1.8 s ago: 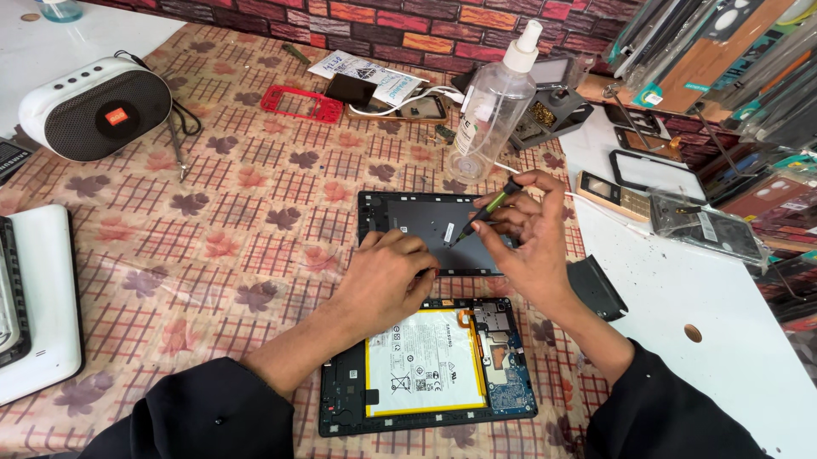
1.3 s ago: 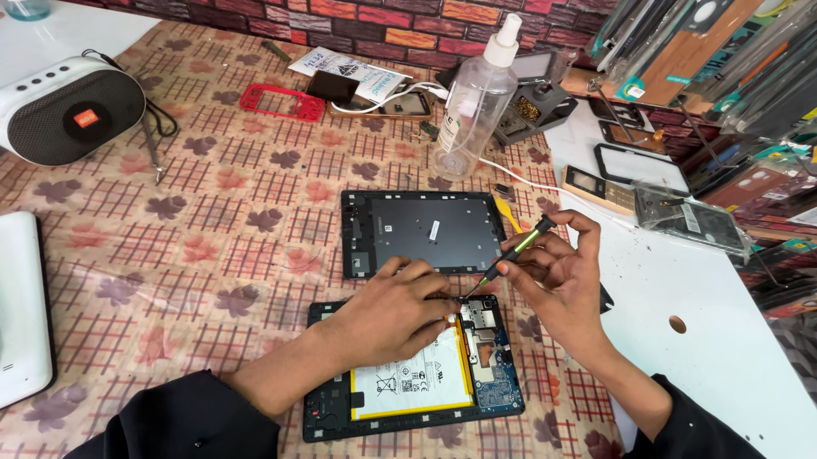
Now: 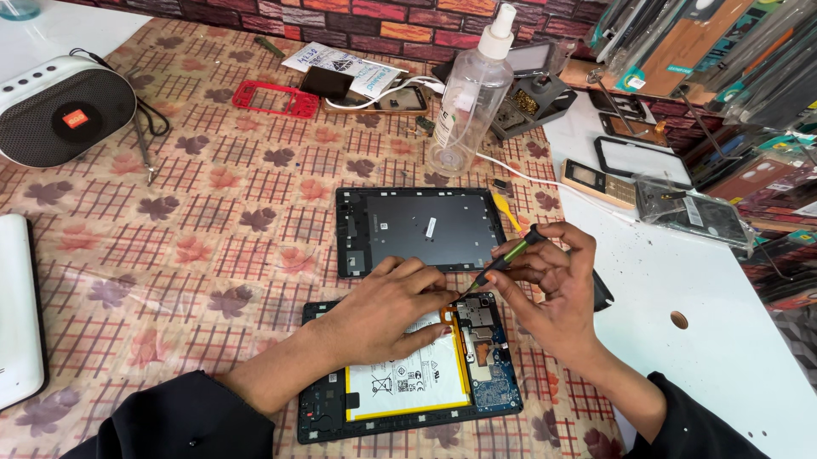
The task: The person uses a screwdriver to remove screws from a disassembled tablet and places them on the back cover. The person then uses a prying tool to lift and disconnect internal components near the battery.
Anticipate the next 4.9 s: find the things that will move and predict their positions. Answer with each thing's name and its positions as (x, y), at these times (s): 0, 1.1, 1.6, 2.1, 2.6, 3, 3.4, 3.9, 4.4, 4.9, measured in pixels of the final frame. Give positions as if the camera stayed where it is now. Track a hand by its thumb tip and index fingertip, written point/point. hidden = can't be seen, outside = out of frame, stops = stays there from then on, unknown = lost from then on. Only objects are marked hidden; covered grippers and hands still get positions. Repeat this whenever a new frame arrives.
black and green precision screwdriver: (500, 261) (495, 276) (482, 260) (477, 263) (476, 260) (483, 251) (488, 202) (470, 197) stops
left hand: (440, 336)/(452, 301) (439, 333)/(446, 304) (437, 334)/(444, 303) (438, 334)/(444, 305) (437, 334)/(444, 306) (442, 333)/(448, 303) (452, 344)/(457, 301) (447, 350)/(454, 317) (442, 342)/(451, 319) (433, 309)/(432, 299)
right hand: (495, 277)/(542, 230) (468, 280)/(515, 238) (477, 281)/(501, 238) (479, 283)/(500, 238) (476, 282)/(499, 244) (484, 266)/(509, 212) (484, 214)/(519, 160) (465, 212)/(500, 158) stops

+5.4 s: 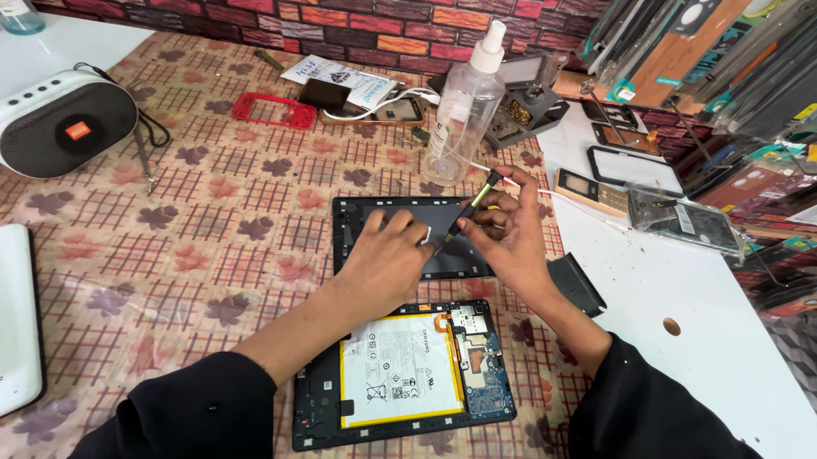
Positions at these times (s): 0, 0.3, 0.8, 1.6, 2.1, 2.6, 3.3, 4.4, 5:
black and green precision screwdriver: (466, 213) (467, 214) (468, 214) (501, 262) (501, 265) (503, 267) (507, 270) (505, 279) (488, 282)
left hand: (409, 270)/(422, 254) (417, 271)/(424, 251) (428, 286)/(419, 256) (439, 311)/(448, 301) (440, 319)/(450, 309) (439, 334)/(455, 318) (445, 328)/(452, 318) (441, 333)/(453, 319) (441, 333)/(448, 319)
right hand: (461, 225)/(495, 171) (463, 226)/(497, 173) (466, 223)/(501, 172) (504, 272)/(530, 219) (501, 275)/(527, 220) (503, 280)/(533, 225) (502, 287)/(541, 226) (494, 299)/(538, 245) (480, 304)/(506, 262)

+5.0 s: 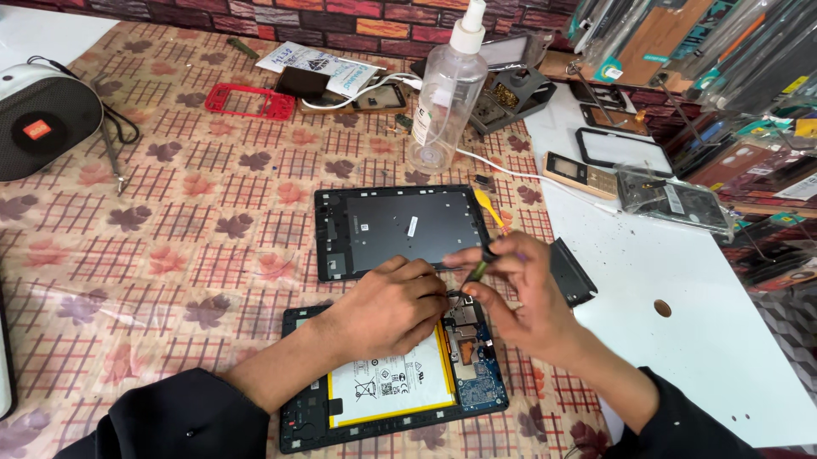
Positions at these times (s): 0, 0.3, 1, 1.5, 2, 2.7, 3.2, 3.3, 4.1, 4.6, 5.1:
black and green precision screwdriver: (477, 270) (480, 266) (482, 267) (480, 271) (477, 271) (456, 193) (451, 197) (451, 198) (522, 269) (517, 272) (516, 274)
left hand: (432, 324)/(439, 310) (431, 325)/(440, 310) (431, 323)/(436, 309) (432, 320)/(434, 309) (400, 245)/(400, 239) (390, 252)/(400, 230) (389, 254)/(402, 235) (389, 254)/(402, 235) (452, 360)/(465, 318) stops
right hand: (471, 293)/(495, 249) (474, 285)/(497, 250) (467, 286)/(498, 244) (473, 291)/(497, 253) (470, 290)/(496, 249) (445, 204)/(481, 158) (442, 210)/(476, 163) (441, 209)/(476, 162) (518, 284)/(557, 222) (510, 289)/(546, 226) (512, 289)/(551, 225)

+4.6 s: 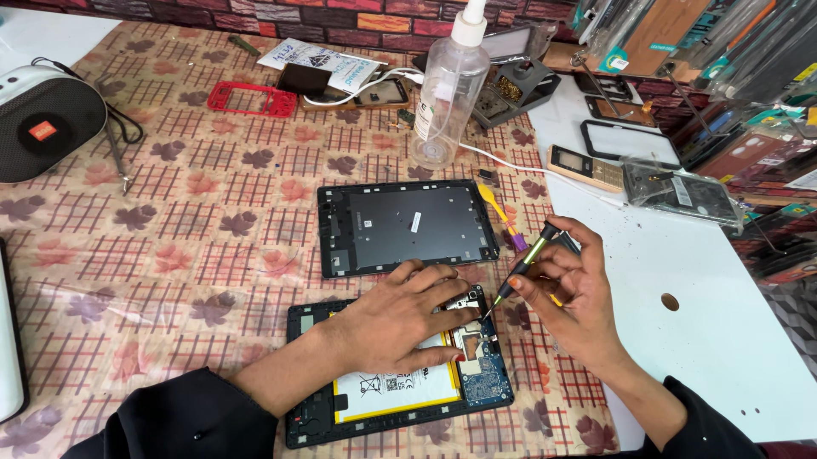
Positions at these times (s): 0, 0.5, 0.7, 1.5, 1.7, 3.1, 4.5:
black and green precision screwdriver: (522, 266) (522, 268) (522, 268) (531, 286) (529, 286) (508, 290) (526, 292)
right hand: (516, 284)/(552, 219) (517, 283)/(557, 218) (518, 284)/(557, 221) (528, 301)/(571, 254) (526, 302)/(569, 256) (502, 313)/(527, 267) (495, 310)/(556, 267)

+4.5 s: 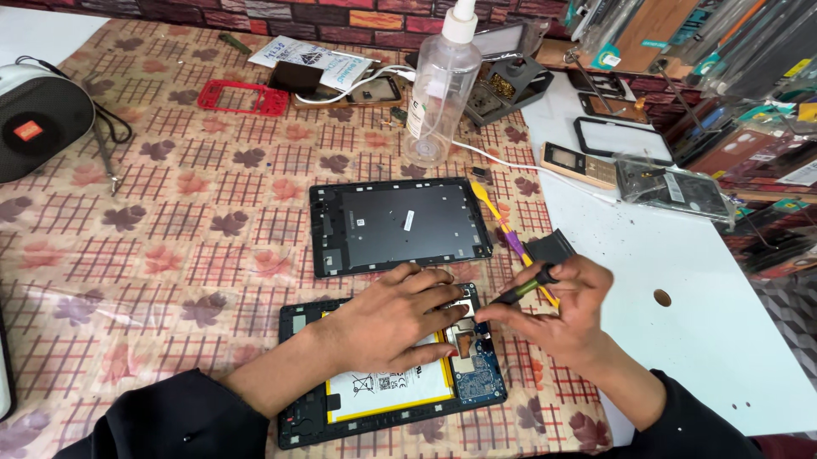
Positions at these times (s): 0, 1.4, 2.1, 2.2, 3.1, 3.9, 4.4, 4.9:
black and green precision screwdriver: (521, 289) (450, 194) (504, 228) (521, 265) (511, 322) (532, 260) (522, 274) (509, 280)
left hand: (450, 354)/(459, 314) (377, 207)/(386, 198) (425, 270)/(434, 263) (437, 295)/(450, 288) (439, 361)/(453, 356) (423, 297)/(434, 288) (430, 314)/(440, 303) (446, 335)/(448, 312)
right hand: (490, 308)/(550, 264) (445, 204)/(482, 153) (487, 244)/(538, 185) (508, 275)/(558, 215) (505, 328)/(544, 265) (527, 263)/(569, 222) (513, 275)/(559, 230) (514, 280)/(556, 239)

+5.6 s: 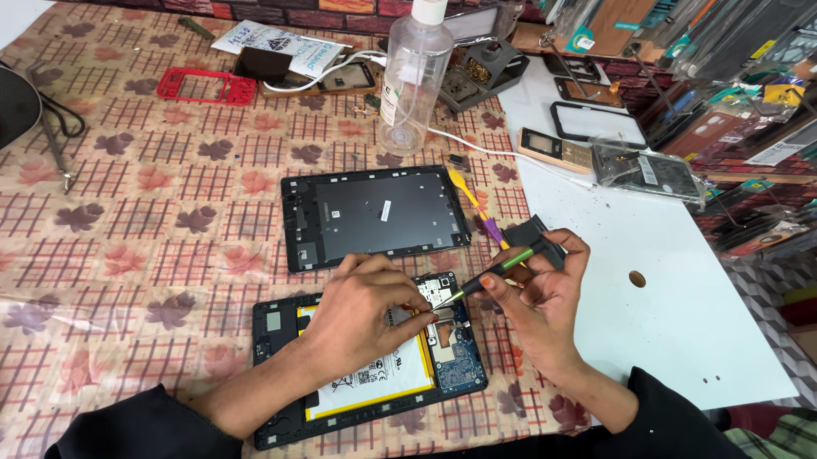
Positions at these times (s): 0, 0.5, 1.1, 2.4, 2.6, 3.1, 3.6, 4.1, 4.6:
black and green precision screwdriver: (490, 273) (491, 275) (507, 264) (337, 244) (335, 246) (330, 251) (315, 252) (321, 248) (325, 250)
left hand: (428, 321)/(416, 315) (431, 328)/(419, 320) (407, 326)/(410, 292) (288, 298)/(298, 286) (288, 299)/(298, 286) (285, 300)/(295, 287) stops
right hand: (491, 278)/(542, 235) (491, 282)/(543, 237) (503, 272)/(561, 232) (344, 265)/(350, 203) (340, 265)/(344, 205) (315, 274)/(329, 210) (324, 276)/(321, 217) (325, 275)/(330, 212) (326, 276)/(334, 216)

